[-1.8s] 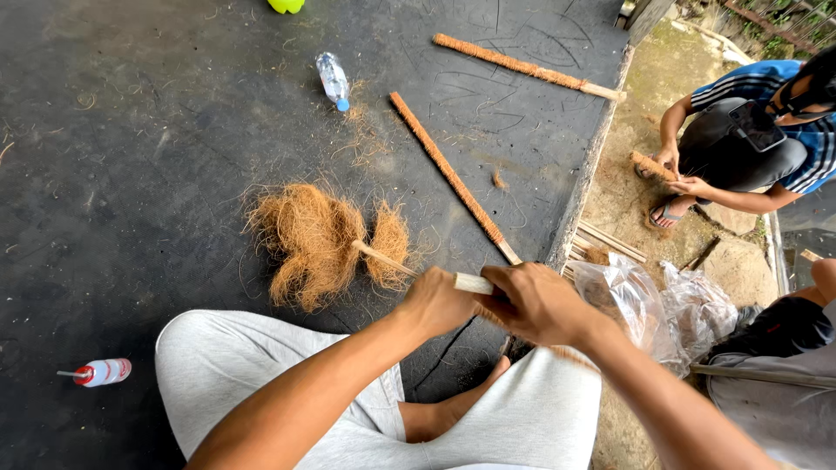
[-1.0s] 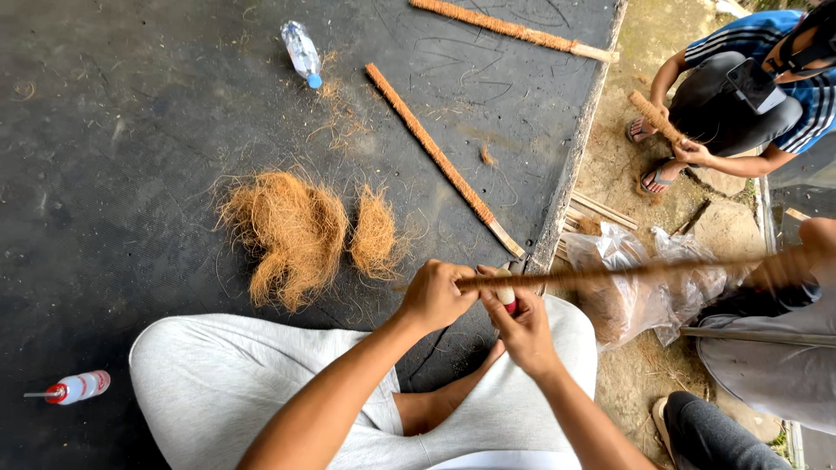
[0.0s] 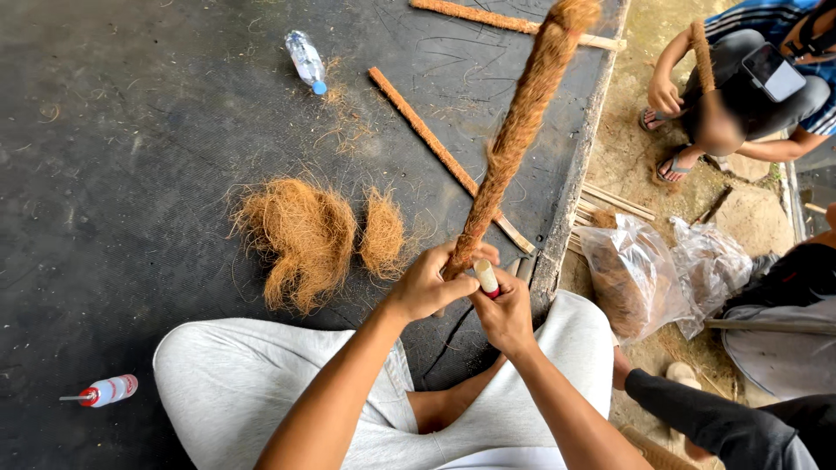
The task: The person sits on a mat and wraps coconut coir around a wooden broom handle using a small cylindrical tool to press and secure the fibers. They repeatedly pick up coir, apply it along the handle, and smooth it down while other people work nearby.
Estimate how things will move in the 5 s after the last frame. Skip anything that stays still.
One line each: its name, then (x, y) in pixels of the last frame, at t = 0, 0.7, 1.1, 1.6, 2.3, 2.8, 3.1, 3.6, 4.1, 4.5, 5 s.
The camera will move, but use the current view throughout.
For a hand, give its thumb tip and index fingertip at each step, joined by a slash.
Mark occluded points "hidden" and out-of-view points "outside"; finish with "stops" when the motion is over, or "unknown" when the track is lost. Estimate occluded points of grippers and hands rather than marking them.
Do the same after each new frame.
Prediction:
coir-wrapped wooden stick: (504, 159) (481, 149) (495, 155) (527, 154) (504, 153) (518, 345) (515, 388) (521, 356) (581, 236) (510, 127) (493, 113)
white spool with red thread: (487, 279) (505, 269) (513, 246) (523, 244) (495, 297) (484, 303) (516, 301) (513, 291) (525, 262) (508, 248) (528, 246)
left hand: (474, 283)/(488, 260) (477, 254)/(469, 276) (479, 273)/(452, 292) (492, 265)/(465, 288) (462, 246)/(451, 275) (467, 315)/(462, 313) (480, 338)/(461, 347) (483, 296)/(472, 300) (500, 245)/(482, 262) (486, 238)/(478, 258) (480, 226)/(466, 254)
right hand: (463, 282)/(466, 287) (481, 270)/(478, 264) (493, 248)/(491, 258) (504, 245)/(508, 258) (475, 300)/(479, 308) (491, 321)/(489, 298) (500, 325)/(523, 321) (487, 295)/(497, 311) (502, 249)/(512, 266) (484, 238)/(497, 258) (499, 231)/(503, 248)

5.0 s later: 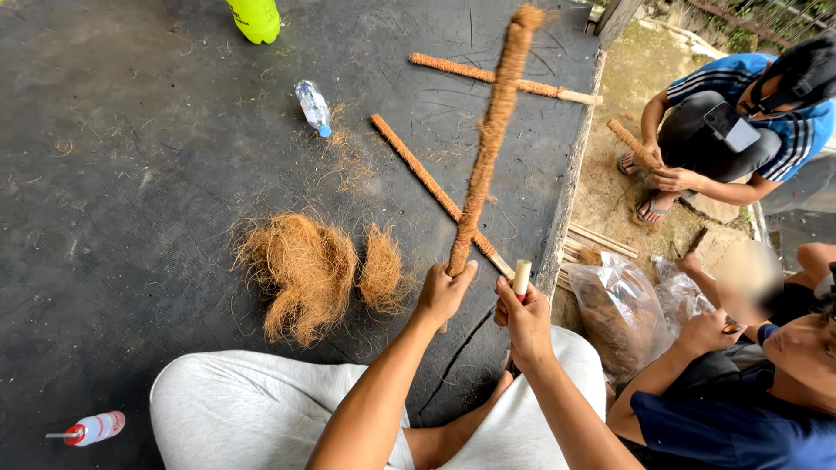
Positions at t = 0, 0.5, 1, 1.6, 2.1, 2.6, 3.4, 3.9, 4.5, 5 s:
coir-wrapped wooden stick: (486, 157) (526, 255) (503, 392) (556, 281) (527, 183) (495, 187) (491, 187) (508, 177) (476, 186) (472, 177)
white spool with red thread: (521, 281) (446, 300) (466, 302) (486, 298) (489, 291) (474, 301) (498, 276) (498, 259) (482, 263) (481, 266)
left hand: (474, 262)/(461, 289) (447, 271)/(439, 283) (439, 335)/(438, 348) (463, 297)/(445, 310) (470, 282)/(473, 291) (458, 308)/(464, 267) (478, 263)/(467, 289) (482, 270)/(483, 279) (462, 287)/(443, 312) (460, 283)/(448, 306)
right hand: (494, 266)/(498, 283) (447, 314)/(456, 311) (463, 320)/(476, 319) (468, 300)/(466, 305) (465, 287)/(461, 282) (451, 300)/(449, 302) (474, 253)/(472, 254) (480, 257)/(479, 260) (463, 262)/(471, 271) (463, 267)/(469, 274)

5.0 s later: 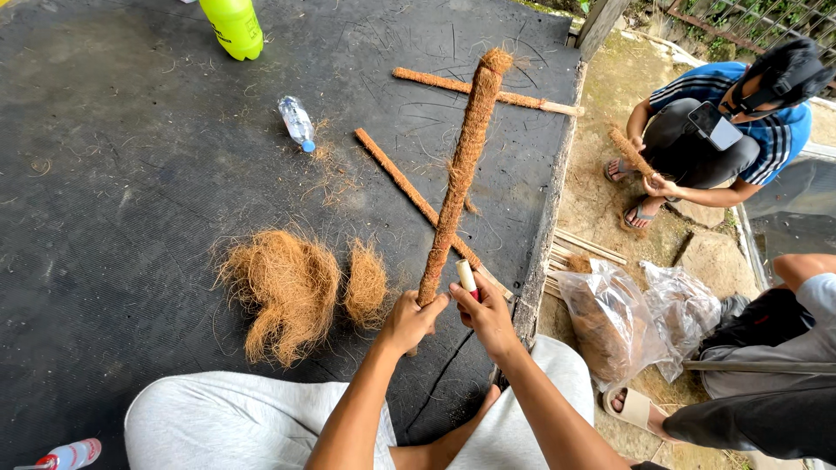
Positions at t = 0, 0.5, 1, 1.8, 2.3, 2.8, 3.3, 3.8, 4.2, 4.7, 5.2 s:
coir-wrapped wooden stick: (457, 189) (453, 191) (535, 239) (492, 392) (490, 194) (426, 147) (440, 139) (455, 117) (417, 46) outside outside
white spool with red thread: (468, 279) (472, 285) (450, 309) (462, 316) (467, 275) (444, 243) (445, 229) (454, 219) (441, 165) outside (399, 75)
left hand: (447, 296)/(436, 319) (445, 283)/(431, 318) (448, 282)/(439, 292) (448, 328)/(433, 342) (455, 275)/(453, 288) (443, 242)/(449, 249) (437, 229)/(438, 244) (444, 220)/(441, 236) (429, 168)/(431, 192) (430, 17)/(429, 56) (384, 94)/(386, 127)
right hand: (449, 280)/(455, 287) (453, 285)/(459, 293) (446, 324)/(455, 321) (453, 340)/(461, 344) (449, 282)/(448, 284) (421, 244)/(421, 243) (421, 230)/(418, 228) (426, 219)/(424, 219) (412, 175)/(409, 177) (411, 21)/(409, 22) (369, 91)/(368, 94)

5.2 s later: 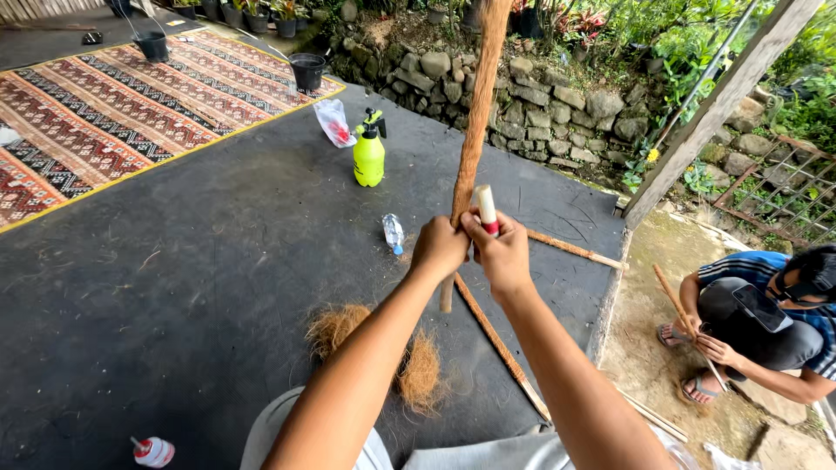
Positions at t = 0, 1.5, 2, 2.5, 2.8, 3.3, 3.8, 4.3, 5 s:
coir-wrapped wooden stick: (473, 144) (454, 197) (462, 193) (493, 221) (432, 217) (424, 240) (425, 266) (460, 270) (483, 389)
white spool with red thread: (487, 210) (466, 273) (479, 271) (475, 296) (435, 302) (434, 307) (441, 328) (413, 372) (445, 339)
left hand: (470, 222)/(466, 244) (442, 284)/(458, 290) (438, 266)/(456, 270) (449, 291)/(444, 310) (409, 300)/(409, 316) (386, 322)/(402, 347) (388, 350)/(380, 370) (408, 349)/(398, 345) (438, 388)/(438, 385)
right hand: (465, 217)/(462, 219) (447, 279)/(441, 282) (459, 278)/(456, 277) (456, 302)/(461, 312) (420, 312)/(413, 315) (418, 318)/(420, 323) (419, 342)/(431, 341) (403, 388)/(413, 380) (440, 358)/(456, 357)

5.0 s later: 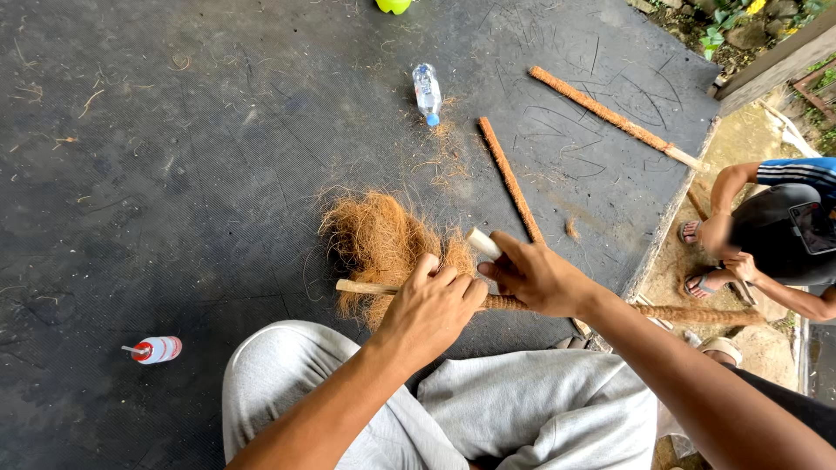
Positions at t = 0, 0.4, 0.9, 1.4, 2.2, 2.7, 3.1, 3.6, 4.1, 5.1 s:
coir-wrapped wooden stick: (522, 303) (581, 305) (472, 240) (459, 249) (523, 282) (398, 302) (506, 224) (501, 247) (563, 312) (586, 391)
white spool with red thread: (486, 245) (478, 234) (506, 198) (497, 185) (524, 226) (495, 269) (538, 279) (567, 273) (578, 250) (570, 353)
left hand: (471, 297)/(470, 292) (475, 289)/(470, 251) (482, 259)/(482, 266) (444, 240)/(454, 246) (502, 281)/(509, 274) (512, 308)/(485, 315) (514, 239)/(485, 253) (495, 240)/(500, 271) (547, 295)/(550, 335) (544, 338)/(538, 346)
right hand: (479, 268)/(495, 265) (482, 258)/(491, 244) (478, 209)/(498, 221) (464, 194)/(474, 201) (519, 259)/(522, 262) (501, 290)/(514, 277) (523, 280)/(537, 272) (550, 275)/(545, 291) (572, 263)/(558, 266) (564, 376)/(554, 340)

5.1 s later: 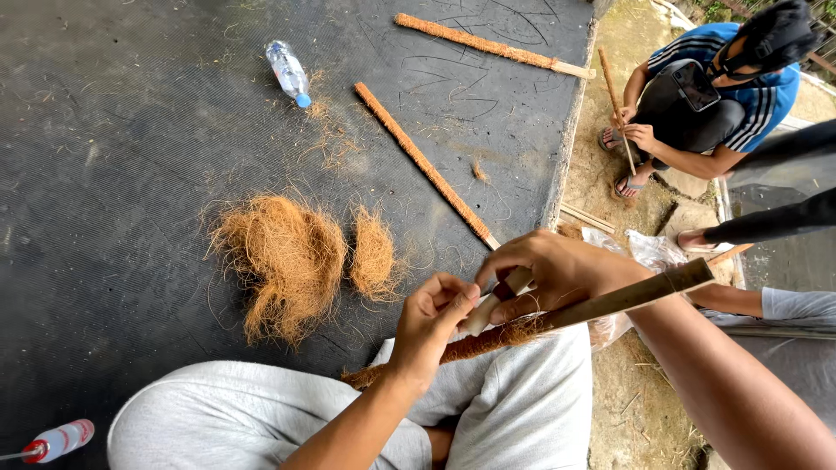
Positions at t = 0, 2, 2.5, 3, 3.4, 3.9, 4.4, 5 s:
coir-wrapped wooden stick: (516, 332) hidden hidden (463, 241) (472, 292) (500, 329) (499, 277) (375, 159)
white spool with red thread: (494, 300) hidden hidden hidden (505, 371) (539, 416) (562, 386) (417, 270)
left hand: (471, 292)/(470, 301) (442, 255)/(433, 250) unknown

